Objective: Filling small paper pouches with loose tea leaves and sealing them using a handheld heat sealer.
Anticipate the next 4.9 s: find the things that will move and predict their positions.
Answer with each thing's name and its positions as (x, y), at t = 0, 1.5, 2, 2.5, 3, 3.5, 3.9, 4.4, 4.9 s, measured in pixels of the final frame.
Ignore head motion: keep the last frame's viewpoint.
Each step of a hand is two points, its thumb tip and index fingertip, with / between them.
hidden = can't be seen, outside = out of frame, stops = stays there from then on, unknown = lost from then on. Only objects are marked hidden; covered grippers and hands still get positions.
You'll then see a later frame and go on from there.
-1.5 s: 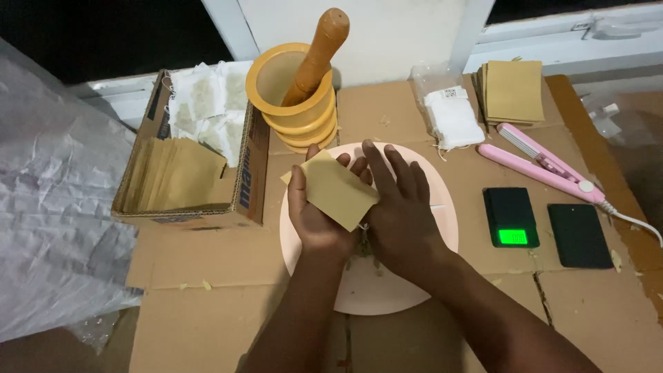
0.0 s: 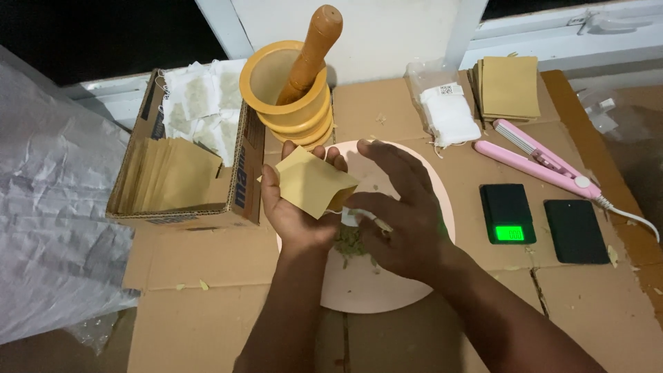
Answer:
right hand: (366, 205)/(350, 201) (376, 189)/(347, 206) (369, 191)/(345, 196) (369, 195)/(340, 208) (360, 202)/(344, 198) (371, 197)/(344, 196) (364, 202)/(345, 203) (364, 205)/(341, 209) (361, 209)/(341, 209)

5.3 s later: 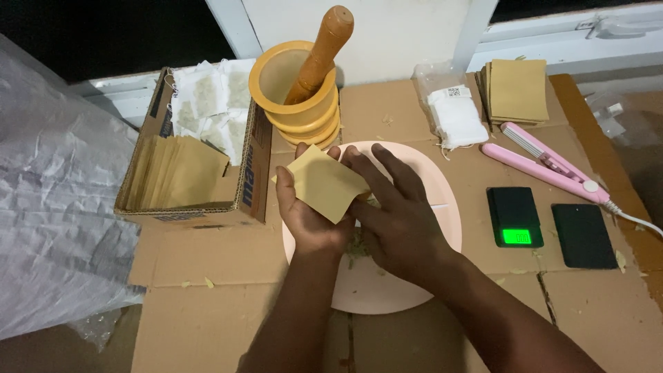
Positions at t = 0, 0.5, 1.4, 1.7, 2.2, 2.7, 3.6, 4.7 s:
brown paper pouch: (325, 183) (349, 167) (341, 162) (374, 146) (381, 188) (378, 199) stops
left hand: (279, 169)/(306, 147) (351, 164)/(347, 141) (350, 161)/(337, 144) (312, 155)/(301, 138) (371, 175)/(370, 167) (362, 171)/(370, 168) (355, 170)/(365, 170) (365, 173)/(368, 173)
right hand: (365, 212)/(355, 211) (382, 176)/(378, 174) (373, 182)/(376, 170) (414, 157)/(412, 159) (400, 171)/(403, 153) (406, 172)/(407, 147) (408, 167)/(415, 145) (465, 138)/(469, 109)

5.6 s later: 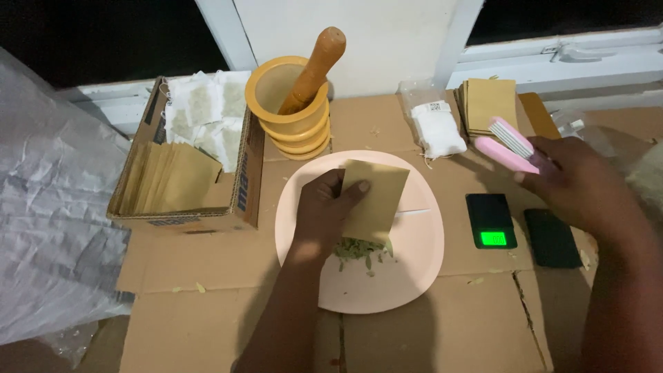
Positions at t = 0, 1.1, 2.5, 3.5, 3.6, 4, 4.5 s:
brown paper pouch: (371, 202) (377, 214) (379, 210) stops
pink handheld heat sealer: (528, 156) (415, 187) (415, 185) (413, 184) stops
left hand: (365, 183)/(369, 182) (370, 189)/(375, 192) (373, 189)/(377, 189) (368, 186)/(368, 198) (370, 183)/(372, 194) (370, 182)/(375, 190) (375, 196)/(367, 169)
right hand: (519, 178)/(523, 154) (406, 205)/(402, 173) stops

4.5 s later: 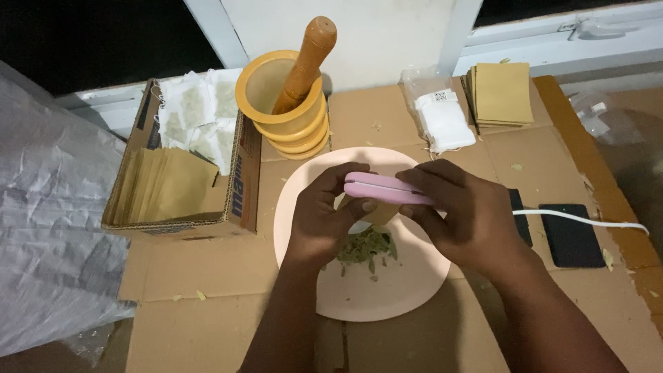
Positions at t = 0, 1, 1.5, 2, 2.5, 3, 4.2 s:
pink handheld heat sealer: (408, 192) (409, 198) (412, 201) (420, 194) stops
left hand: (373, 201)/(365, 172) (375, 204)/(374, 190) (378, 207)/(376, 191) (390, 210)/(374, 168) (378, 196)/(379, 181) stops
right hand: (408, 206)/(404, 176) (392, 210)/(392, 176) (387, 211)/(389, 183) (392, 199)/(400, 176) (404, 193)/(406, 174) (404, 193)/(405, 176) (398, 194)/(401, 178)

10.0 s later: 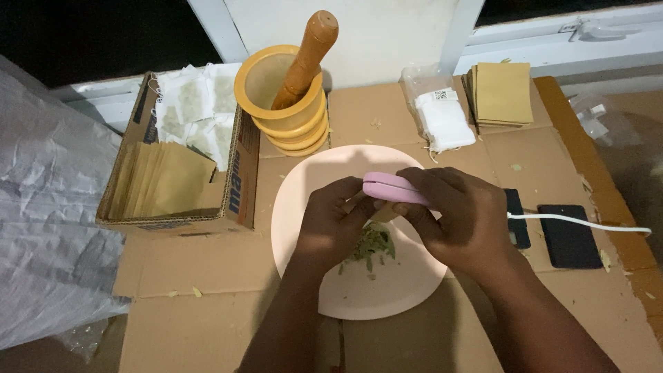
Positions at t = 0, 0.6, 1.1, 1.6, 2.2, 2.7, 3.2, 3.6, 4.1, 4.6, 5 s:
brown paper pouch: (383, 211) (384, 211) (384, 211) (384, 211) (384, 211) (384, 211) (384, 211) (384, 211) (385, 211) (381, 206) (367, 191)
pink handheld heat sealer: (421, 192) (421, 191) (421, 192) (421, 191) (420, 192) (421, 191) (421, 191) (421, 192) (422, 191) (433, 182) (537, 130)
left hand: (380, 192)/(385, 183) (377, 194)/(380, 184) (379, 196)/(382, 187) (380, 192)/(384, 184) (379, 194)/(385, 186) (379, 192)/(383, 182) (379, 191)/(385, 185) (379, 194)/(385, 185) (380, 194)/(383, 187) (376, 194)/(382, 195) (356, 180)/(362, 171)
right hand: (399, 194)/(403, 176) (397, 196)/(402, 179) (395, 195)/(402, 178) (396, 195)/(403, 176) (396, 194)/(402, 179) (398, 194)/(403, 176) (398, 197)/(404, 176) (398, 197)/(403, 177) (400, 196)/(405, 178) (408, 201)/(418, 151) (516, 147)/(536, 105)

